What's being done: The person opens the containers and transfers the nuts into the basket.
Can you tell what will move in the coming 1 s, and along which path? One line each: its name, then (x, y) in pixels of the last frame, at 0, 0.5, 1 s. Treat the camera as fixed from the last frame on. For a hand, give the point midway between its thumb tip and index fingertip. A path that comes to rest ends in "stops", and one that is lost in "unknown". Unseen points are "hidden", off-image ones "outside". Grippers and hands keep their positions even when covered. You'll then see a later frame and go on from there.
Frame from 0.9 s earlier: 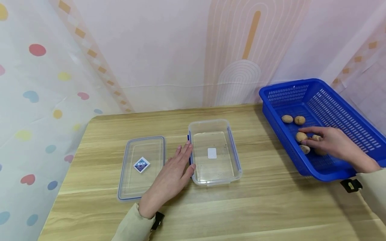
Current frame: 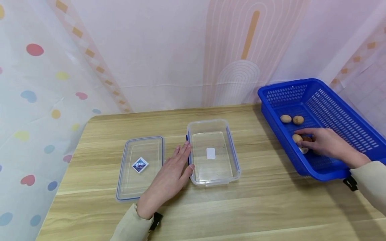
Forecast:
right hand: (286, 137) (287, 137) (297, 130)

